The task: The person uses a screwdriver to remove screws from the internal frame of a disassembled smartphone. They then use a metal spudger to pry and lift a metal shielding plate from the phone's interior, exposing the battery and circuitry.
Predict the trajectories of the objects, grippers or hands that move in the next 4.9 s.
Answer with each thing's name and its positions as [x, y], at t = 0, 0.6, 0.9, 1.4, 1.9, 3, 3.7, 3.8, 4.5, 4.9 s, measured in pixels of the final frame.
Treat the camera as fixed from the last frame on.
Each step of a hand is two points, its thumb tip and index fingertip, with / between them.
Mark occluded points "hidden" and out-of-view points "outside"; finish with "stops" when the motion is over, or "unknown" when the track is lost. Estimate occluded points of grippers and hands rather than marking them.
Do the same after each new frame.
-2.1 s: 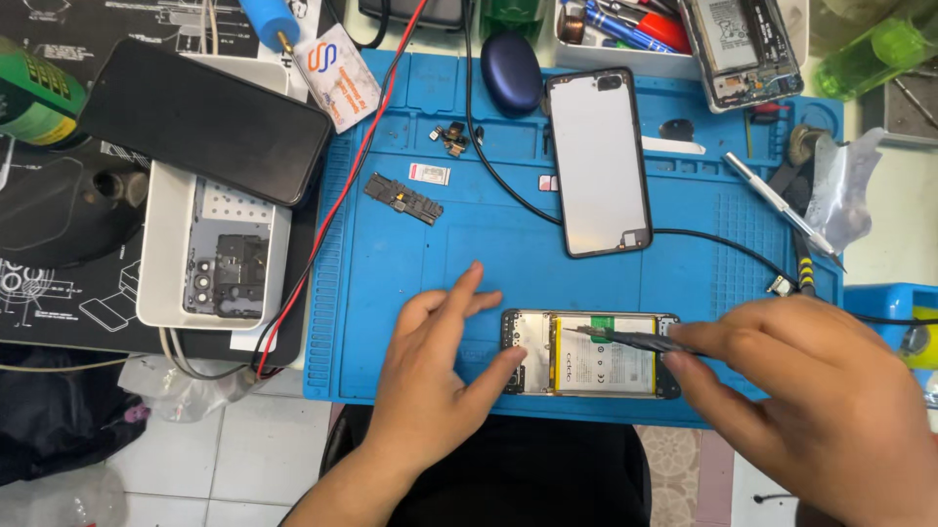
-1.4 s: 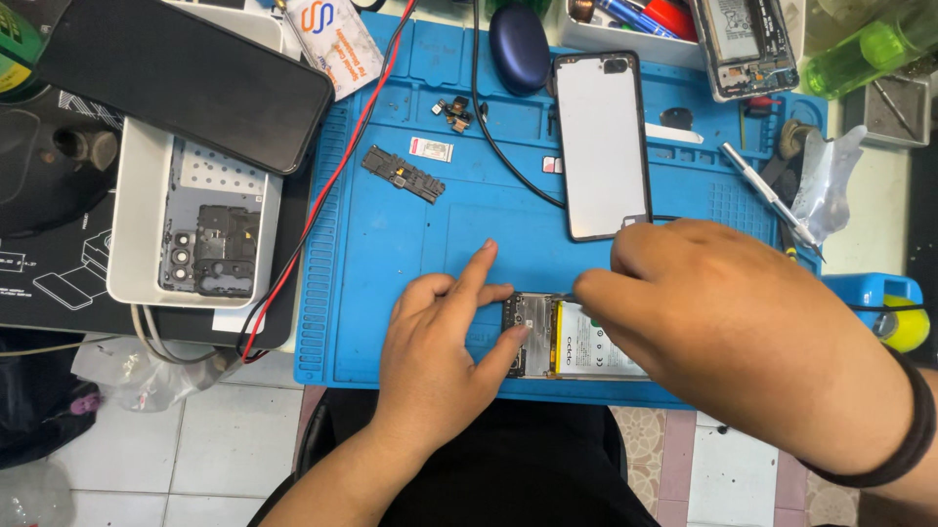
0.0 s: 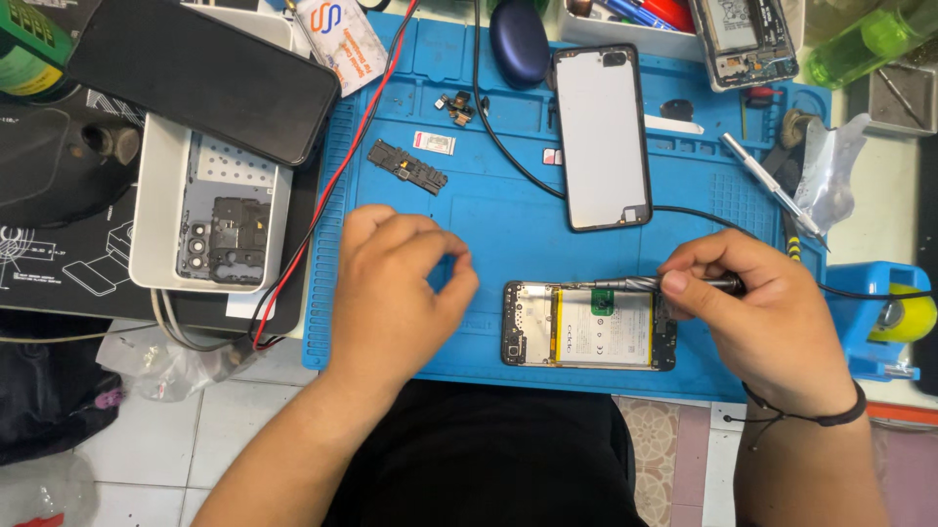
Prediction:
metal precision screwdriver: [660, 284] [650, 324] [646, 336] [631, 343] [668, 371] [581, 373] [571, 373] [570, 373] [562, 370] [628, 354]
left hand: [465, 262]/[460, 253] [562, 337]/[559, 319] [542, 341]/[537, 331] [528, 345]/[540, 328] [525, 366]/[501, 267] [525, 360]/[516, 265] [524, 363]/[511, 266] [524, 364]/[511, 268] [524, 364]/[514, 270] [537, 380]/[536, 349]
right hand: [670, 282]/[670, 273] [659, 312]/[658, 317] [667, 324]/[664, 331] [659, 343]/[653, 331] [692, 389]/[705, 359] [619, 417]/[622, 386] [621, 413]/[618, 389] [619, 412]/[626, 392] [622, 397]/[622, 387] [649, 378]/[664, 339]

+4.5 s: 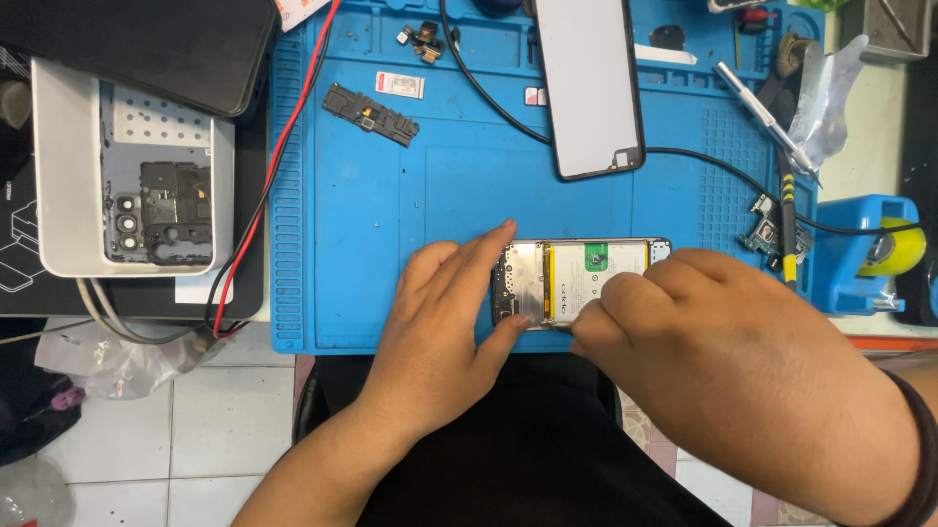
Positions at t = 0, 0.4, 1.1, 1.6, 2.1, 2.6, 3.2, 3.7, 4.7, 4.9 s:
metal precision screwdriver: [566, 329] [639, 308] [657, 316] [652, 322] [645, 332] [598, 305] [547, 295] [619, 287] [620, 292] [570, 295]
left hand: [525, 326]/[509, 228] [546, 343]/[544, 310] [563, 346]/[565, 335] [562, 345]/[558, 334] [563, 357]/[552, 346] [530, 339]/[468, 212] [517, 339]/[451, 210] [501, 330]/[380, 223] [527, 356]/[419, 216] [516, 336]/[444, 214]
right hand: [629, 352]/[630, 341] [657, 330]/[672, 289] [659, 338]/[667, 305] [659, 335]/[669, 310] [662, 329]/[669, 321] [619, 333]/[628, 306] [576, 319]/[589, 298] [642, 297]/[659, 264] [642, 316]/[655, 283] [598, 322]/[610, 295]

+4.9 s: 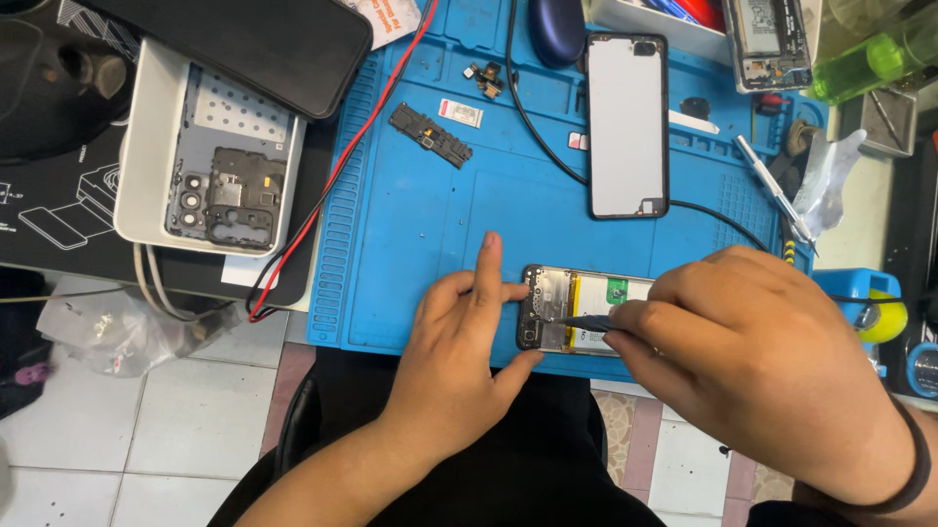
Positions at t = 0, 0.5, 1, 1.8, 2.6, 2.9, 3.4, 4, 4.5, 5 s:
metal precision screwdriver: [601, 324] [565, 320] [541, 319] [559, 316] [584, 312] [657, 334] [682, 359] [684, 353] [675, 379] [675, 366]
left hand: [535, 358]/[491, 236] [534, 352]/[492, 234] [534, 350]/[492, 236] [534, 351]/[493, 244] [539, 365]/[506, 263] [569, 354]/[561, 324] [602, 376]/[595, 356] [595, 380]/[590, 353] [602, 401]/[599, 384] [588, 376]/[577, 365]
right hand: [623, 351]/[639, 328] [598, 358]/[610, 335] [592, 345]/[566, 306] [577, 360]/[605, 316] [637, 351]/[631, 327] [681, 358]/[691, 322] [698, 378]/[704, 347] [695, 367]/[705, 340] [683, 381]/[681, 363] [687, 373]/[699, 352]

